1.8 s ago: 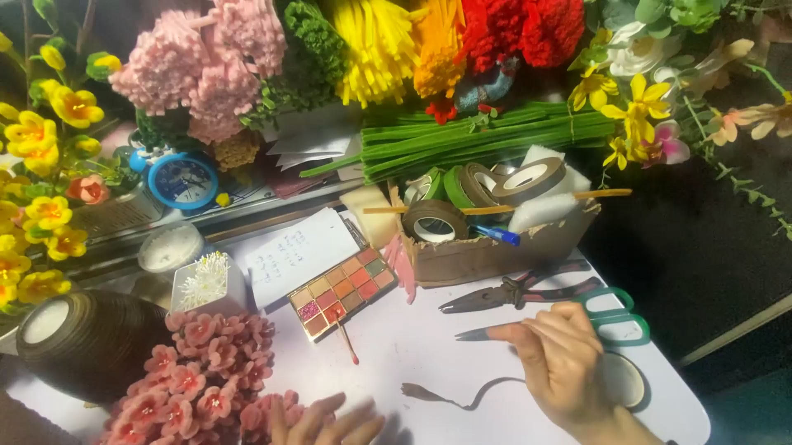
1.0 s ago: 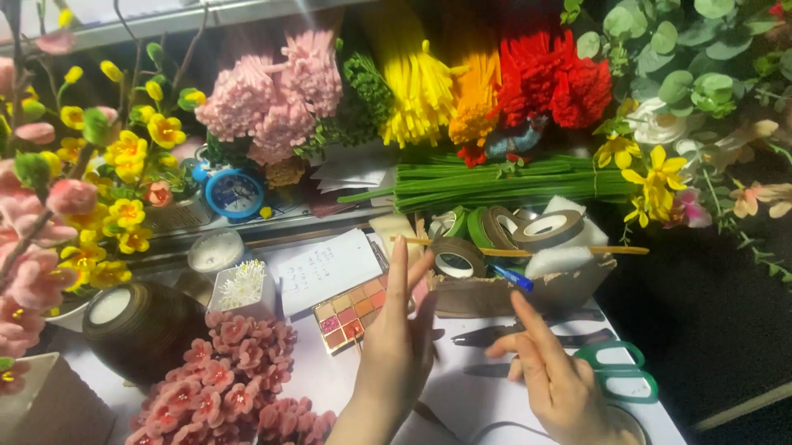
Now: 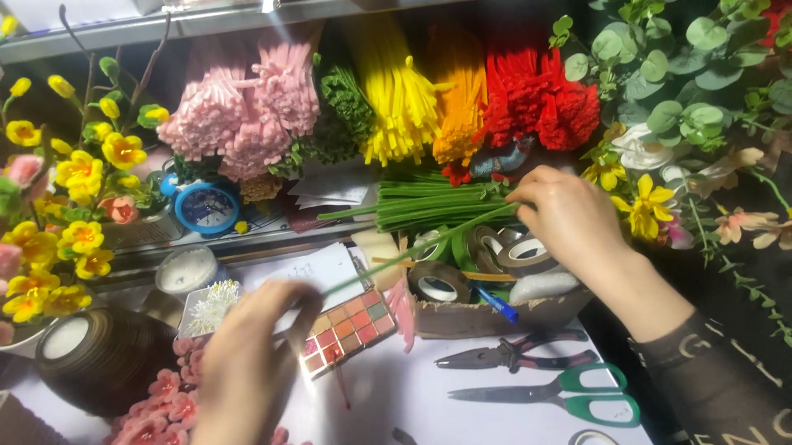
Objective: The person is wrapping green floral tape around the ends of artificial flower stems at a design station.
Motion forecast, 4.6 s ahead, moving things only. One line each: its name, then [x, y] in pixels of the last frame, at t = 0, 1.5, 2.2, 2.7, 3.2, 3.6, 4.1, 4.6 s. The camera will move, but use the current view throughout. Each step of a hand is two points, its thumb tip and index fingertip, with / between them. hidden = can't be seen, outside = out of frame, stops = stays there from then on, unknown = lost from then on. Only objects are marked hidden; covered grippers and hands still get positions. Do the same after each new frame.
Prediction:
single green pipe cleaner: [418, 248] hidden hidden [559, 423] [609, 318] [617, 249] [616, 213] [613, 216]
right hand: [516, 209]/[508, 201] [516, 226]/[516, 214] [531, 207]/[534, 202] [640, 431]/[575, 348] [604, 289]/[566, 306] [614, 204]/[546, 223] [590, 187]/[545, 198] [585, 189]/[540, 190]

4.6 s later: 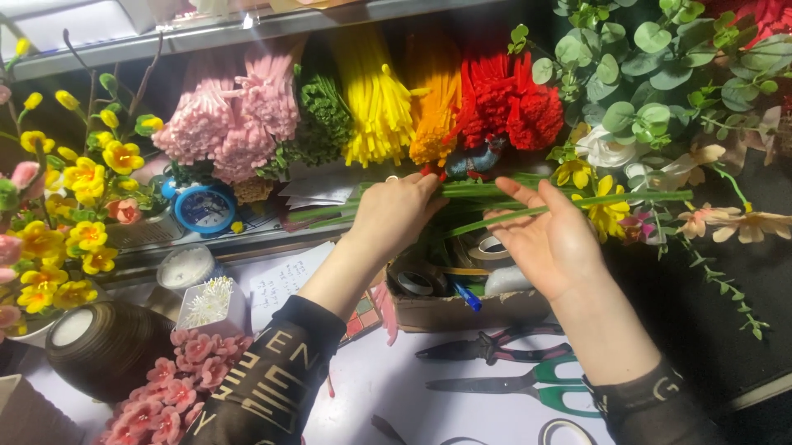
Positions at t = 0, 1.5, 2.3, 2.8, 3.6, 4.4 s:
small bunch of green pipe cleaners: [452, 192] [358, 133] [658, 389] [513, 265] [482, 224] [656, 349]
left hand: [443, 202]/[425, 192] [315, 222]/[328, 199] [520, 384]/[522, 368] [503, 361]/[501, 353] [496, 352]/[481, 338] [471, 408]/[472, 394]
right hand: [543, 180]/[503, 182] [561, 188]/[521, 180] outside/[579, 324] [444, 310]/[453, 272] [413, 271]/[416, 246] [631, 306]/[604, 305]

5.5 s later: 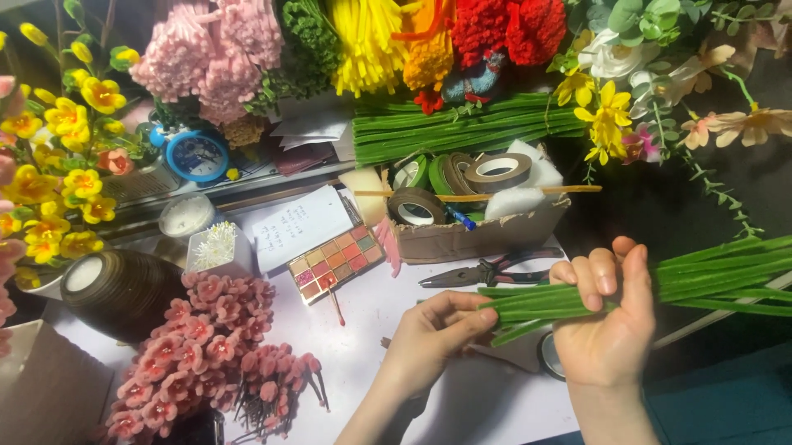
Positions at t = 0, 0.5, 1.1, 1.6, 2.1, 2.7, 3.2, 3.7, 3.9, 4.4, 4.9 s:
small bunch of green pipe cleaners: [662, 284] [652, 275] [628, 285] [630, 282] [629, 283] [661, 274] [609, 277] [531, 266] [524, 267] [524, 263] [508, 262]
left hand: [490, 314]/[490, 307] [482, 343]/[478, 341] [490, 322]/[488, 315] [396, 282]/[421, 265] [444, 288]/[454, 272] [172, 289]/[172, 257] [455, 303]/[459, 295] [447, 287]/[441, 246] [426, 303]/[425, 274] [420, 276]/[428, 282] [439, 341]/[426, 315]
right hand: [640, 251]/[623, 248] [619, 251]/[604, 251] [562, 259]/[545, 275] [598, 249]/[578, 254] [592, 247]/[575, 252] [618, 241]/[604, 248] [526, 256]/[499, 277] [483, 299]/[477, 290] [518, 319]/[508, 300] [499, 285]/[492, 274] [487, 313]/[476, 305]

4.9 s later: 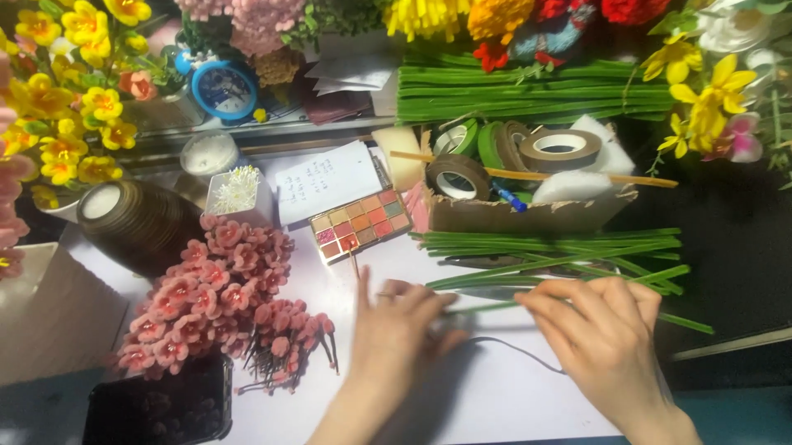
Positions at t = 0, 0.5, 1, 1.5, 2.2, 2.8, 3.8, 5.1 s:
single green pipe cleaner: [544, 300] [574, 315] [493, 335] [494, 361] [465, 377] [429, 355] [408, 329] [402, 330]
left hand: [467, 328]/[456, 298] [369, 320]/[380, 306] [422, 339]/[420, 324] [523, 380]/[479, 373] [367, 390]/[379, 375] [414, 362]/[420, 348] [387, 336]/[386, 330] [392, 338]/[408, 332]
right hand: [529, 308]/[519, 298] [591, 319]/[589, 314] [554, 341]/[548, 335] [512, 385]/[511, 377] [561, 407]/[547, 345] [430, 366]/[427, 344] [423, 327]/[428, 337] [407, 350]/[412, 346]

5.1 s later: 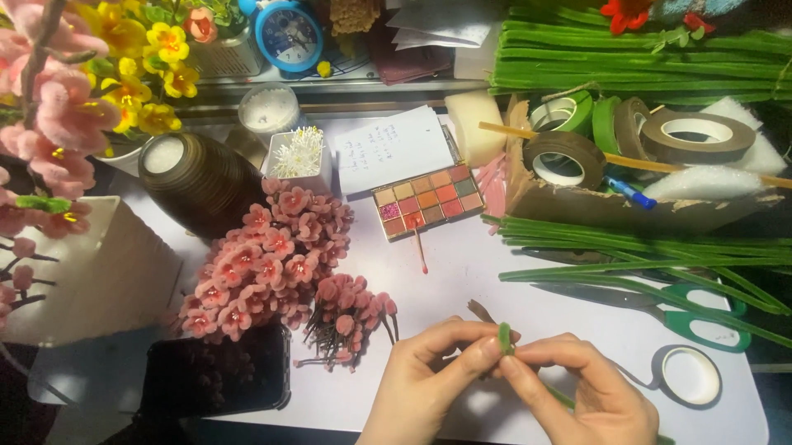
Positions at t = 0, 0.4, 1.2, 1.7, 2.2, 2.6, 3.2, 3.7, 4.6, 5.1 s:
single green pipe cleaner: [505, 336] [518, 350] [528, 347] [540, 360] [539, 370] [536, 376] [546, 392] [573, 440] outside [538, 393]
left hand: [499, 346]/[511, 339] [505, 355]/[507, 348] [515, 357]/[516, 346] [528, 369]/[535, 358] [534, 377]/[538, 379] [531, 387]/[541, 394] [540, 397]/[543, 403] [564, 440]/outside outside [533, 392]/[529, 397]
right hand: [507, 358]/[515, 356] [519, 364]/[530, 369] [537, 368]/[528, 351] [530, 358]/[570, 363] [564, 355]/[559, 362] [547, 368]/[553, 384] [568, 379]/[550, 360] [577, 422]/[594, 438] [610, 427]/[568, 438] [541, 367]/[553, 380]

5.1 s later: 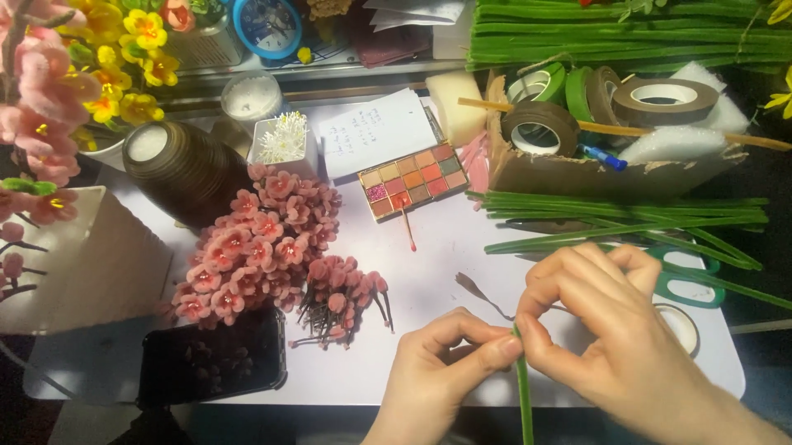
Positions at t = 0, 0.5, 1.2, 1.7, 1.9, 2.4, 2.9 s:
single green pipe cleaner: [520, 346] [533, 362] [505, 344] [487, 336] [491, 329] [500, 338] [508, 381]
left hand: [516, 346]/[512, 352] [523, 372]/[523, 374] [503, 348]/[501, 352] [488, 331]/[487, 336] [488, 332]/[488, 338] [494, 330]/[498, 336] [509, 366]/[511, 382]
right hand: [521, 321]/[532, 332] [545, 349]/[529, 345] [515, 335]/[523, 346] [491, 316]/[499, 332] [494, 323]/[502, 331] [500, 315]/[502, 328] [544, 361]/[525, 346]

